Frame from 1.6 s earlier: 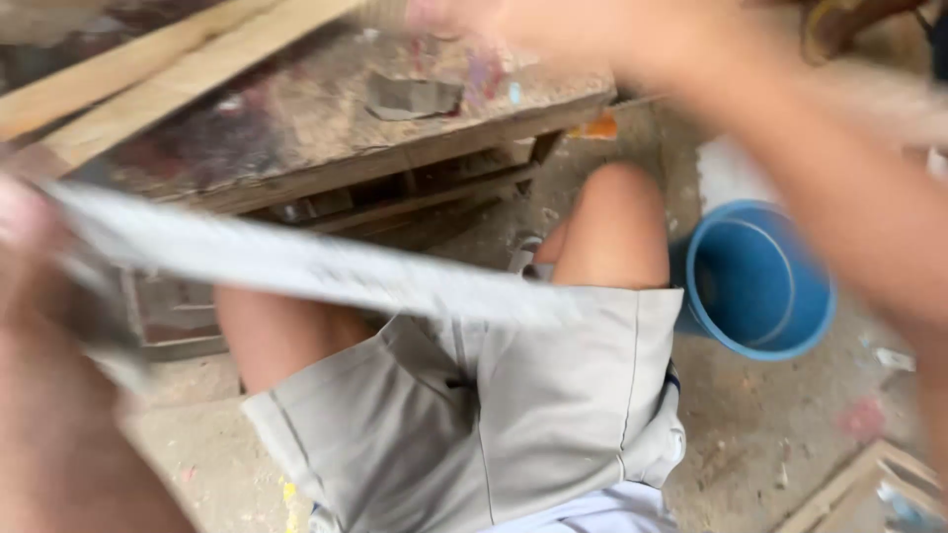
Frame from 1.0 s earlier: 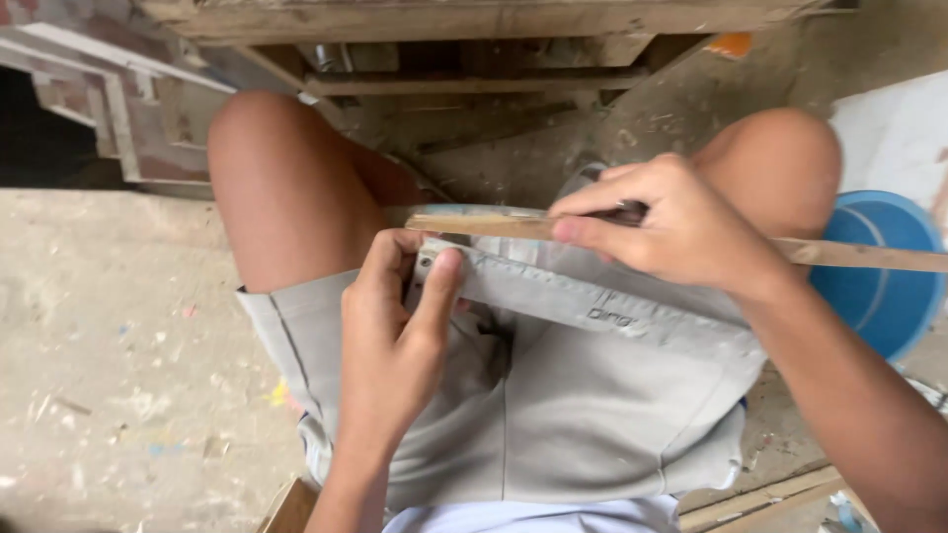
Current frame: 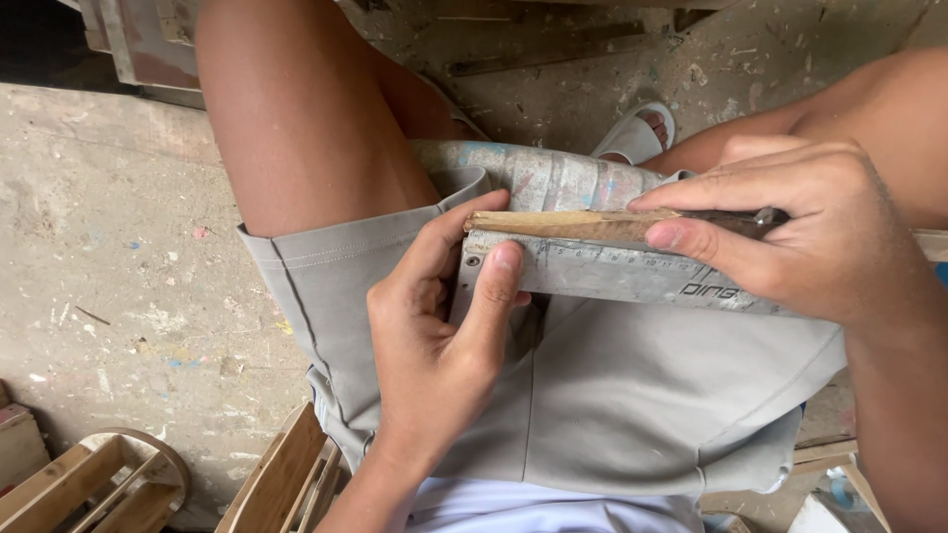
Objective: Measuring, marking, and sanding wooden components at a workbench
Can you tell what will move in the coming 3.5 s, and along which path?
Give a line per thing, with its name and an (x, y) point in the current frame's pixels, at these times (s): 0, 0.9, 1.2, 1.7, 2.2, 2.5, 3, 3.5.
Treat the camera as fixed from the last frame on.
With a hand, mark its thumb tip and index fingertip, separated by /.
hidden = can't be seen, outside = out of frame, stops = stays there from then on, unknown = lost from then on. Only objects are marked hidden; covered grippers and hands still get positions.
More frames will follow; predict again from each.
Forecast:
left hand: (509, 249)/(508, 199) (499, 253)/(507, 225) (503, 251)/(508, 222) (502, 264)/(500, 211) (494, 269)/(502, 219) (490, 272)/(502, 225) (500, 261)/(504, 231) (509, 262)/(506, 241)

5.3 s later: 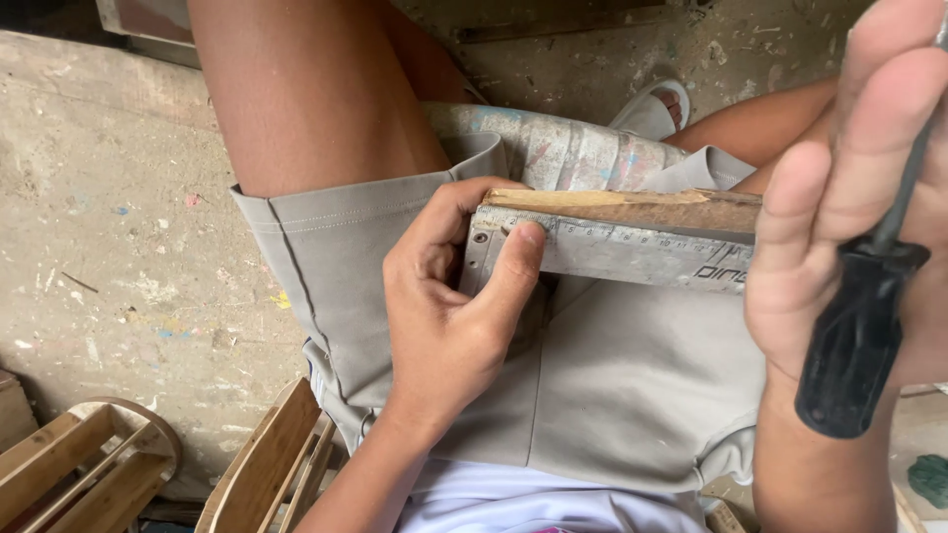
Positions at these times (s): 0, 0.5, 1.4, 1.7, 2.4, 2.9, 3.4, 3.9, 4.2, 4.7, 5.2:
metal try square: (667, 258) (675, 263) (673, 269) (670, 267) (672, 269) (670, 268) (668, 266) (673, 265) (576, 262) stops
thin wooden strip: (696, 210) (761, 217) (737, 222) (734, 220) (739, 222) (732, 222) (730, 220) (692, 219) (905, 241) (876, 239) (895, 237)
black-handled screwdriver: (880, 259) (908, 274) outside (943, 288) (941, 288) (919, 208) (853, 240) (895, 316) (758, 313) (742, 284) (756, 287)
left hand: (530, 221)/(527, 203) (534, 222)/(530, 203) (529, 230)/(526, 207) (526, 232)/(522, 212) (519, 249)/(526, 211) (520, 245)/(526, 206) (521, 243)/(524, 206) (526, 242)/(528, 207) (527, 242)/(530, 203) (518, 234)/(525, 190) (521, 241)/(534, 176)

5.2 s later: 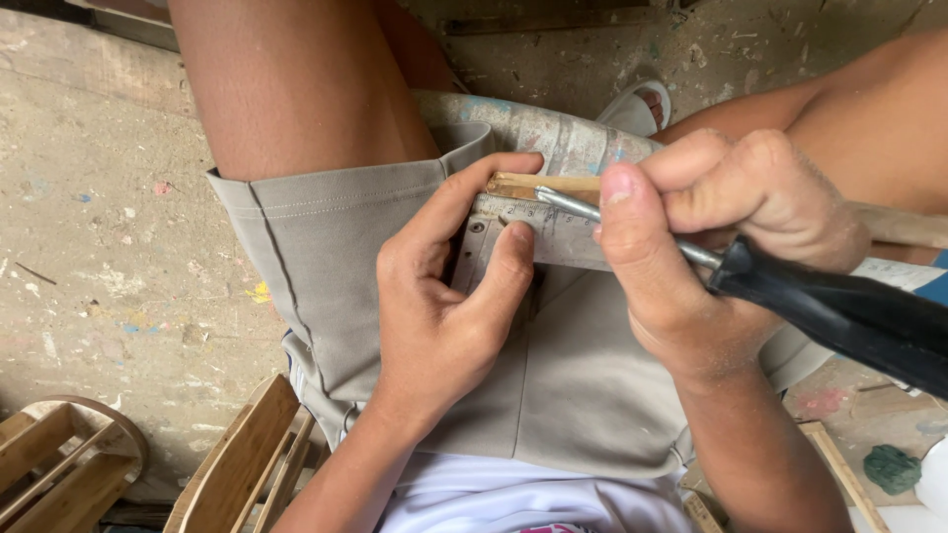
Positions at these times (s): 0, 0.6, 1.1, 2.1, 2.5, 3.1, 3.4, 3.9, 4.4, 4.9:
metal try square: (570, 243) (565, 248) (558, 252) (553, 248) (488, 247) (489, 247) (549, 246) (551, 246) (551, 247) (491, 245)
thin wooden strip: (886, 225) (878, 225) (865, 227) (851, 223) (845, 221) (842, 224) (844, 223) (843, 221) stops
black-handled screwdriver: (752, 274) (741, 280) (724, 281) (708, 259) (684, 262) (681, 265) (694, 255) (692, 248) (695, 251) (684, 266)
left hand: (518, 228)/(533, 163) (524, 216)/(538, 175) (531, 229)/(538, 175) (522, 233)/(525, 179) (525, 232)/(525, 185) (525, 234)/(529, 181) (526, 228)/(528, 179) (523, 229)/(525, 175) (526, 232)/(528, 179) (524, 235)/(525, 189)
right hand: (618, 161)/(667, 241) (607, 170)/(662, 252) (587, 169)/(638, 257) (574, 165)/(631, 232) (552, 178)/(614, 243) (553, 172)/(614, 251) (563, 166)/(624, 238) (564, 156)/(628, 225) (569, 154)/(628, 228) (567, 164)/(633, 250)

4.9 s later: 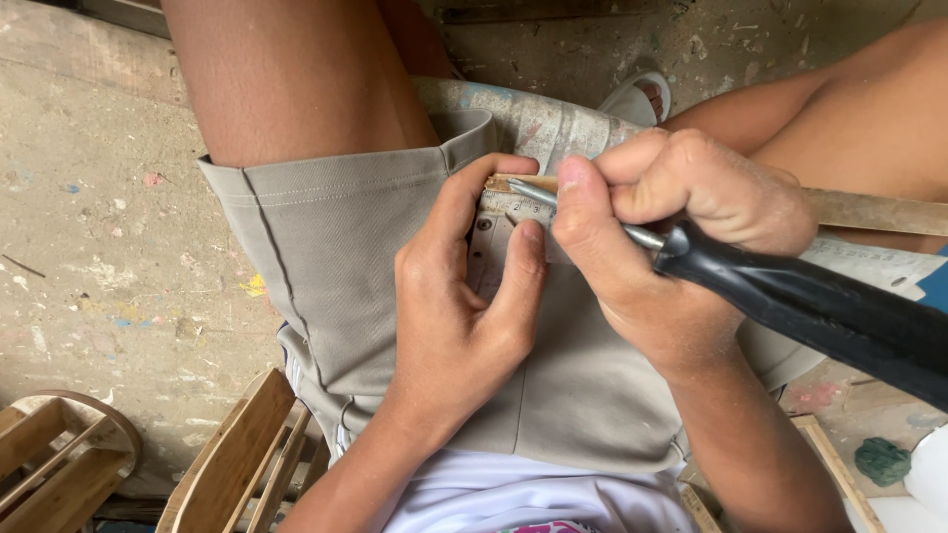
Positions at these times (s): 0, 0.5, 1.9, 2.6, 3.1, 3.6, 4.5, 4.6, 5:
metal try square: (495, 234) (556, 243) (560, 242) (503, 230) (773, 252) (800, 257) (764, 254) stops
thin wooden strip: (856, 212) (858, 214) (863, 208) outside outside outside outside outside outside
black-handled screwdriver: (696, 255) (714, 244) (702, 238) (711, 254) (714, 259) (716, 251) (706, 258) (712, 256) (692, 264)
left hand: (529, 223)/(530, 175) (526, 227)/(524, 173) (535, 227)/(533, 168) (539, 231)/(539, 172) (554, 221)/(548, 174) (556, 215)/(550, 167) (564, 221)/(559, 183) (564, 224)/(556, 181) (557, 218)/(544, 174)
right hand: (574, 149)/(643, 238) (575, 163)/(652, 232) (581, 149)/(646, 230) (583, 150)/(623, 238) (604, 155)/(667, 241) (621, 152)/(655, 238) (622, 164)/(695, 243) (615, 167)/(691, 245) (589, 182)/(661, 255)

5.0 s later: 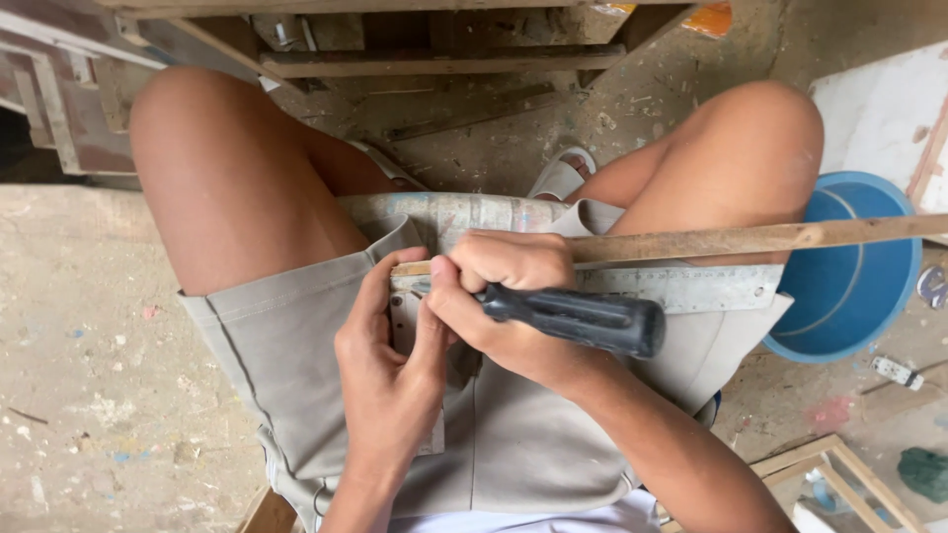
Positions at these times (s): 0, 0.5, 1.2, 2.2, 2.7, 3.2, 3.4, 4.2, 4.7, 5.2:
metal try square: (600, 284) (640, 279) (446, 293) (447, 290) (514, 290) (518, 278) (416, 244) outside outside outside
thin wooden strip: (755, 238) (710, 238) (704, 234) (707, 237) (809, 227) outside outside outside (697, 180) (376, 101)
black-handled screwdriver: (521, 306) (564, 294) (583, 284) (590, 281) (623, 274) (656, 224) (747, 220) (702, 264) (382, 281) outside
left hand: (437, 289)/(427, 258) (431, 294)/(426, 253) (434, 281)/(427, 234) (437, 282)/(430, 234) (435, 283)/(434, 249) (408, 262)/(412, 246) (256, 232)/(247, 200) unknown
right hand: (436, 261)/(496, 304) (438, 236)/(485, 296) (447, 225)/(494, 278) (449, 227)/(500, 280) (522, 205)/(510, 237) (662, 130)/(568, 169) (889, 117)/(652, 118) (877, 228)/(653, 125) unknown

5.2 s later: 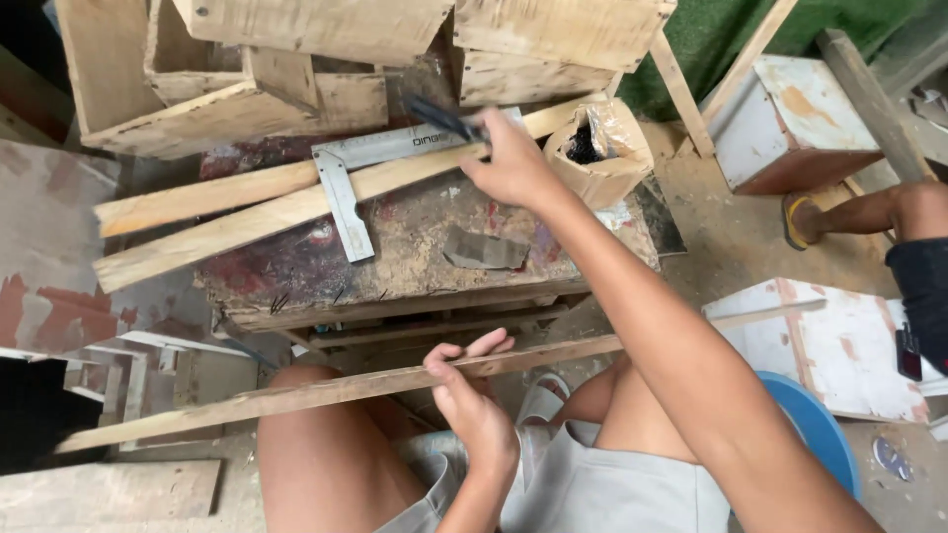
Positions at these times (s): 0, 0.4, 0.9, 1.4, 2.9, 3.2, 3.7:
thin wooden strip: (444, 372) (342, 424) hidden hidden (478, 442) (529, 421) (548, 417)
black-handled screwdriver: (462, 129) (456, 182) stops
gray sandpaper piece: (486, 250) (486, 250) (478, 254) (526, 269) (654, 279) (658, 285) (670, 293)
left hand: (433, 364)/(463, 355) (175, 505)/(242, 493) unknown
right hand: (470, 165)/(474, 151) (501, 201)/(493, 174) (480, 273)/(479, 250) (526, 298)/(532, 261) (676, 265)/(648, 256) (677, 270)/(647, 261) (698, 272)/(665, 267)

